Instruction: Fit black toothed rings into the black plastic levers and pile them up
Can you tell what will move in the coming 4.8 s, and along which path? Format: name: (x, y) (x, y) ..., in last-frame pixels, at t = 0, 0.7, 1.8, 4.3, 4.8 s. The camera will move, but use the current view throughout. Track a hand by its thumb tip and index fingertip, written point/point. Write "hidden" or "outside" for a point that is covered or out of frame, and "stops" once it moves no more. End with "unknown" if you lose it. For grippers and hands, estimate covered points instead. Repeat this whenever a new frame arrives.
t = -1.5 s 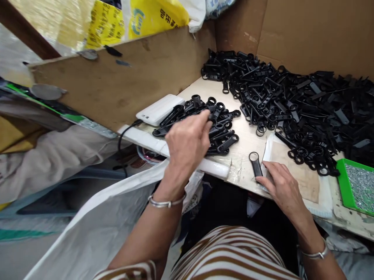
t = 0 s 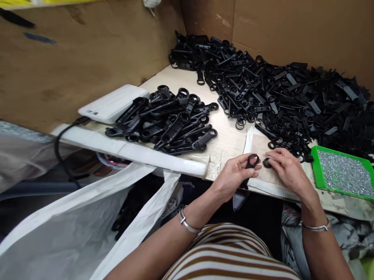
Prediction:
black toothed ring: (267, 163) (260, 161) hidden hidden hidden
left hand: (261, 172)/(259, 160) (266, 174)/(272, 160) (201, 124)/(197, 108) unknown
right hand: (268, 161)/(262, 159) (263, 165)/(257, 157) (273, 139)/(273, 137) unknown

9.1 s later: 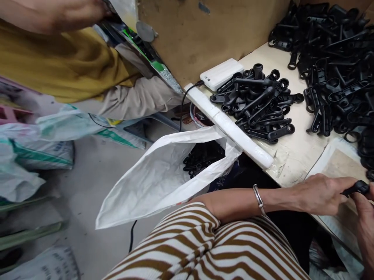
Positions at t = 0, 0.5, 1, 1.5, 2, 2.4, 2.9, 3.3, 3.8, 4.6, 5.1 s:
black toothed ring: (362, 187) (355, 192) hidden hidden hidden hidden hidden hidden hidden hidden hidden
black plastic lever: hidden hidden hidden hidden (363, 196) (350, 183) (355, 188) (350, 191) (344, 190) (304, 162) (284, 148)
black toothed ring: hidden hidden hidden hidden hidden outside outside outside (362, 193) (322, 160) (302, 144)
left hand: (345, 202)/(368, 196) (366, 205)/(371, 200) (325, 157)/(332, 158) (298, 112)/(304, 114) (354, 195)/(359, 199) (364, 202)/(362, 174) outside (373, 190)/outside (362, 200)/(362, 193) (296, 124)/(302, 123) (353, 201)/(361, 197)

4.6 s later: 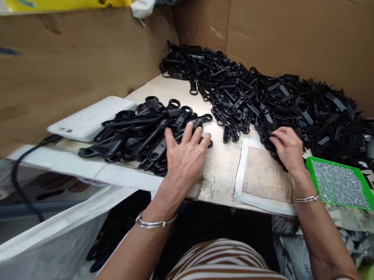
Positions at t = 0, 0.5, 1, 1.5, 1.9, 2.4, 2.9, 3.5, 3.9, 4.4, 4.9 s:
black plastic lever: (226, 171) (207, 166) (207, 166) (207, 166) (207, 166) (200, 170) (206, 164) stops
black toothed ring: (232, 163) (214, 156) stops
black plastic lever: hidden (260, 175) (250, 172) (251, 170) (235, 188) (220, 183) (237, 172) (240, 174) (242, 173) (245, 178) (247, 178)
black toothed ring: hidden hidden hidden hidden hidden hidden (261, 169) (256, 177) (256, 170) (252, 169) (253, 168)
black plastic lever: hidden hidden hidden (226, 136) (226, 136) (202, 146) (211, 143) stops
left hand: (204, 142)/(214, 138) (264, 183)/(270, 175) (259, 179)/(259, 161) (260, 178)/(258, 156) (245, 197)/(246, 173) (233, 184)/(233, 165) (246, 175)/(239, 158) (250, 180)/(247, 160) (252, 180)/(250, 159) (258, 184)/(260, 161) (256, 185)/(257, 161)
right hand: (272, 137)/(270, 136) (274, 166)/(268, 164) (276, 157)/(273, 159) (271, 161)/(263, 158) (229, 152)/(222, 151) (205, 150)/(202, 148) (262, 177)/(255, 174) (263, 182)/(251, 176) (260, 174)/(255, 166) (255, 174)/(250, 164) (255, 175)/(251, 165)

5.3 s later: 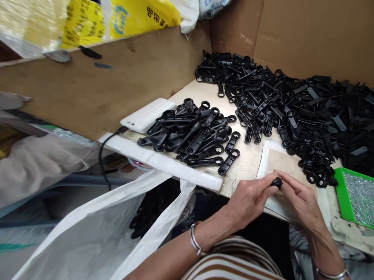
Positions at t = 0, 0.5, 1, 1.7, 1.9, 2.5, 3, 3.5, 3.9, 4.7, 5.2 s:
black plastic lever: hidden (255, 134) (260, 160) (269, 178) (268, 175) (272, 179) (270, 178) (272, 184) (273, 186) (274, 187) (274, 180)
black toothed ring: hidden hidden hidden (323, 161) (313, 163) (278, 172) (278, 172) (279, 178) (281, 179) (280, 184) (279, 176)
left hand: (274, 186)/(280, 177) (230, 146)/(235, 141) (268, 158)/(260, 146) (281, 179)/(281, 171) (280, 176)/(278, 164) (285, 182)/(284, 164) (278, 184)/(283, 165) (279, 191)/(286, 172) (281, 191)/(286, 175) (280, 191)/(282, 175) (272, 186)/(279, 168)
right hand: (279, 182)/(274, 172) (254, 144)/(254, 137) (269, 171)/(260, 169) (320, 164)/(316, 156) (297, 179)/(286, 174) (282, 176)/(280, 168) (279, 176)/(278, 169) (279, 183)/(281, 177) (278, 182)/(279, 180) (283, 189)/(280, 178) (277, 183)/(279, 172)

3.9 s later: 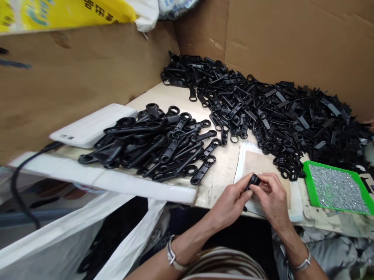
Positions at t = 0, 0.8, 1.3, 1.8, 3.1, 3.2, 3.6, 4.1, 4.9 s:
black plastic lever: (248, 188) (249, 189) (249, 182) (245, 186) (251, 190) (246, 188) (205, 167) (202, 171) (202, 171)
black toothed ring: (255, 180) (255, 184) (253, 177) (253, 178) (255, 187) (249, 185) (210, 160) stops
black plastic lever: hidden hidden hidden hidden hidden hidden hidden (253, 179) (243, 182)
left hand: (254, 192)/(259, 175) (253, 193)/(255, 175) (247, 189)/(253, 169) (253, 194)/(256, 171) (249, 195)/(255, 179) (245, 192)/(252, 177) (196, 161)/(206, 148) (244, 178)/(246, 163) (250, 186)/(249, 168)
right hand: (252, 184)/(253, 181) (257, 189)/(254, 179) (250, 185)/(252, 173) (253, 185)/(250, 173) (251, 188)/(243, 186) (247, 184)/(240, 186) (267, 138)/(267, 134) (265, 174)/(259, 176) (264, 175)/(262, 172)

